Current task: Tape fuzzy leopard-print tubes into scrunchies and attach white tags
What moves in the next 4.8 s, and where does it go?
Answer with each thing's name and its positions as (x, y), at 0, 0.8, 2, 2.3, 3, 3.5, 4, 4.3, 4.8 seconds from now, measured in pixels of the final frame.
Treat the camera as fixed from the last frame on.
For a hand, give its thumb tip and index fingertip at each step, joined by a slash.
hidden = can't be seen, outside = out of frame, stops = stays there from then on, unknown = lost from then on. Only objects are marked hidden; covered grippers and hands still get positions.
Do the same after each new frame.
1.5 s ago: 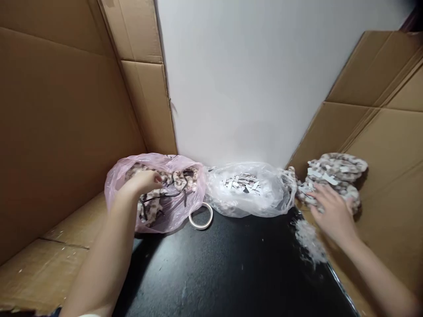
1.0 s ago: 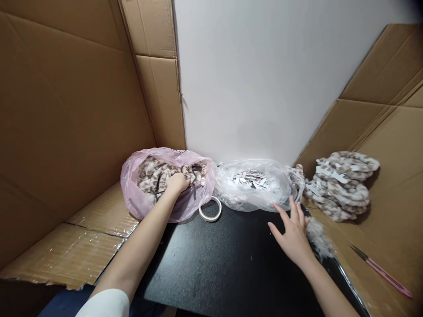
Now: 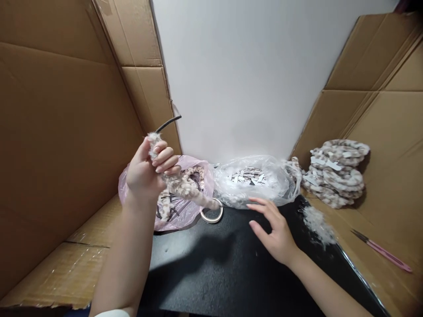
fuzzy leopard-print tube: (184, 188) (218, 217) (217, 217) (217, 217) (218, 218) (218, 218) (215, 213) (213, 205) (203, 194)
left hand: (155, 136)/(157, 155) (236, 183)/(231, 194) (238, 184)/(230, 196) (239, 189)/(225, 201) (237, 192)/(225, 205) (237, 187)/(226, 200) (223, 166)/(216, 178) (204, 157)/(202, 168) (176, 149)/(175, 157)
right hand: (253, 222)/(248, 208) (242, 169)/(237, 176) (240, 174)/(238, 179) (241, 175)/(236, 179) (234, 180)/(235, 186) (232, 181)/(228, 188) (213, 192)/(209, 189) (205, 200)/(208, 210) (207, 206)/(212, 214)

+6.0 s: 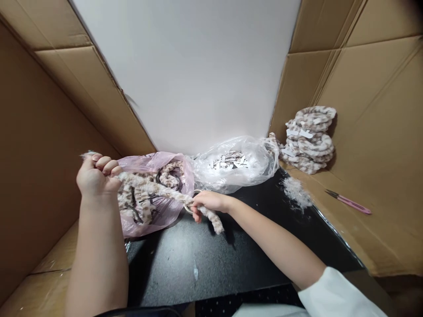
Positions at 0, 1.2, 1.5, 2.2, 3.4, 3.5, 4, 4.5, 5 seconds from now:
fuzzy leopard-print tube: (163, 190) (158, 183) (154, 186) (191, 191) (204, 239) (204, 237) stops
small white tag: hidden hidden hidden hidden hidden hidden (228, 160) (249, 184) (242, 196)
left hand: (101, 155)/(93, 163) (98, 156)/(96, 164) (84, 158)/(79, 166) (121, 152)/(113, 172) (248, 190)/(246, 199) (243, 190)/(241, 202) (241, 192)/(242, 192) (243, 192)/(244, 201) (244, 194)/(243, 201)
right hand: (193, 207)/(195, 211) (203, 198)/(212, 203) (201, 203)/(214, 204) (253, 208)/(260, 218) (240, 163)/(235, 163) (233, 160)/(231, 159) (227, 160)/(228, 162) (250, 180)/(252, 184) (249, 194)/(246, 197)

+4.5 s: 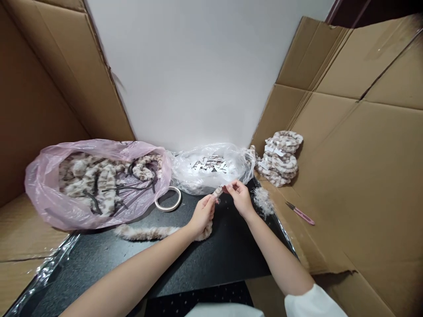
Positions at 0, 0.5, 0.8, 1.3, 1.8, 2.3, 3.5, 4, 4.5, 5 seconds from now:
fuzzy leopard-print tube: (171, 232) (169, 231) (171, 230) (169, 228) (158, 228) (176, 224) stops
roll of white tape: (168, 198) (168, 198) (168, 198) (168, 198) (168, 198) (173, 197) (203, 199) (200, 199) (192, 196) (202, 202)
small white tag: (224, 188) (216, 198) (214, 207) (218, 203) (213, 207) (223, 211) (225, 208) stops
left hand: (217, 194)/(217, 203) (218, 197)/(216, 203) (217, 197)/(217, 205) (220, 198)/(219, 207) (211, 209)/(215, 208) (175, 206)/(176, 205) (203, 217)/(208, 210) (202, 216)/(207, 213) (195, 210)/(194, 211) (199, 216)/(202, 215)
right hand: (225, 184)/(227, 189) (222, 197)/(219, 200) (215, 202)/(216, 198) (219, 196)/(220, 198) (218, 208)/(213, 206) (219, 203)/(217, 200) (207, 211)/(210, 208) (209, 208)/(211, 213) (204, 222)/(212, 207) (214, 209)/(215, 214)

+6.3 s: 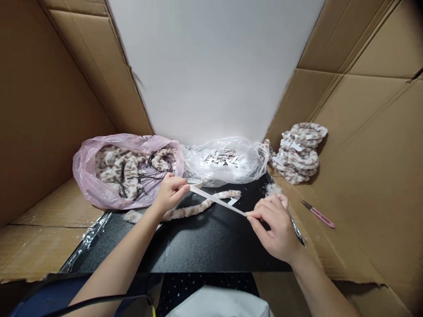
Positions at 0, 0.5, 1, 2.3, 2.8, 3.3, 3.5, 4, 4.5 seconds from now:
fuzzy leopard-print tube: (184, 212) (184, 212) (184, 212) (184, 212) (183, 210) (176, 214) (169, 216) (161, 215) (161, 217)
roll of white tape: (189, 183) (191, 191) (198, 200) (184, 190) (179, 186) stops
small white tag: (233, 201) (233, 201) (233, 201) (233, 201) (235, 201) (225, 198) (217, 199) (213, 204) hidden
strip of white tape: (219, 201) (226, 206) (233, 213) (263, 202) (280, 179) (263, 172) (250, 175) (226, 181) (231, 222)
left hand: (189, 184)/(180, 195) (192, 191)/(179, 201) (200, 208)/(194, 217) (196, 193)/(193, 191) (225, 195)/(224, 198) (221, 196)/(219, 200) (219, 193)/(219, 199) (219, 196)/(215, 199) (220, 196)/(215, 199)
right hand: (253, 214)/(251, 222) (264, 215)/(262, 223) (269, 214)/(270, 223) (282, 210)/(284, 204) (247, 197)/(272, 180) (234, 191)/(254, 174) (227, 195)/(243, 179) (225, 201)/(228, 189) (229, 213)/(230, 218)

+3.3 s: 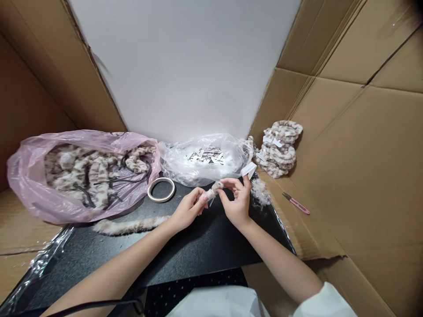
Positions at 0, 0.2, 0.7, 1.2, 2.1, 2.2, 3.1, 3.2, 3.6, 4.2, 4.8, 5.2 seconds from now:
fuzzy leopard-print tube: (159, 222) (151, 225) (141, 226) (141, 228) (142, 228) (141, 226) (134, 228) (134, 228) (135, 228) (138, 230) (144, 226) (147, 225)
small white tag: (212, 198) (205, 201) (202, 206) hidden hidden hidden hidden hidden hidden hidden (210, 216) (211, 217)
strip of white tape: (249, 169) (237, 173) (212, 180) (219, 222) (212, 228) (212, 226) (210, 219) (210, 218) (208, 216) (209, 216) (202, 236) (205, 234)
left hand: (208, 196)/(206, 200) (206, 193)/(206, 199) (206, 196)/(201, 199) (206, 196)/(201, 199) (207, 200)/(203, 202) (206, 199)/(203, 201) (201, 193)/(197, 197) (201, 193)/(197, 197) (200, 194)/(195, 198) (202, 199)/(201, 200) (205, 208)/(210, 205) (204, 208)/(209, 206)
right hand: (221, 190)/(240, 172) (214, 194)/(229, 177) (213, 201)/(215, 188) (217, 213)/(219, 218) (207, 200)/(208, 202) (207, 198)/(208, 200) (201, 194)/(205, 191) (201, 194)/(206, 194) (201, 194)/(201, 195) (206, 200)/(206, 202) (208, 211)/(210, 212) (211, 211)/(211, 212)

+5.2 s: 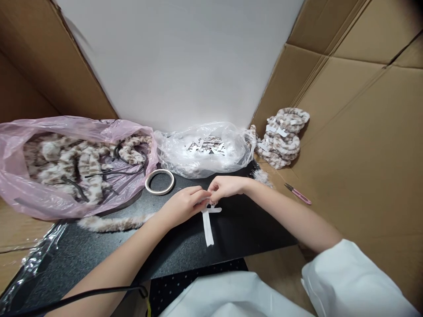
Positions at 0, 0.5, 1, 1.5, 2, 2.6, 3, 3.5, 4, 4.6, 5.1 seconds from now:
fuzzy leopard-print tube: (147, 220) (149, 217) (154, 216) (155, 216) (157, 216) (166, 225) (166, 223) (165, 224) (165, 223) (162, 223) (156, 224)
small white tag: (215, 210) (225, 201) (216, 215) (218, 206) (224, 209) (229, 228) (225, 230) (221, 226) (220, 223) (218, 201) hidden
strip of white tape: (208, 227) (221, 216) (197, 226) (212, 181) (215, 182) (221, 192) (219, 193) (220, 191) (223, 191) (220, 216) (219, 225)
left hand: (207, 200)/(212, 199) (205, 200)/(212, 197) (210, 208)/(218, 204) (208, 202)/(215, 198) (210, 205)/(213, 203) (222, 214)/(221, 219) (222, 216)/(220, 220) (220, 214)/(217, 217) (219, 215)/(221, 214) (214, 205)/(207, 205) (216, 207)/(212, 203)
right hand: (213, 204)/(214, 204) (219, 200)/(217, 202) (211, 196)/(208, 219) (208, 191)/(211, 192) (209, 195)/(213, 195) (215, 197)/(219, 205) (213, 198)/(218, 205) (214, 196)/(219, 204) (217, 192)/(221, 199) (215, 213)/(210, 214) (215, 222)/(210, 220)

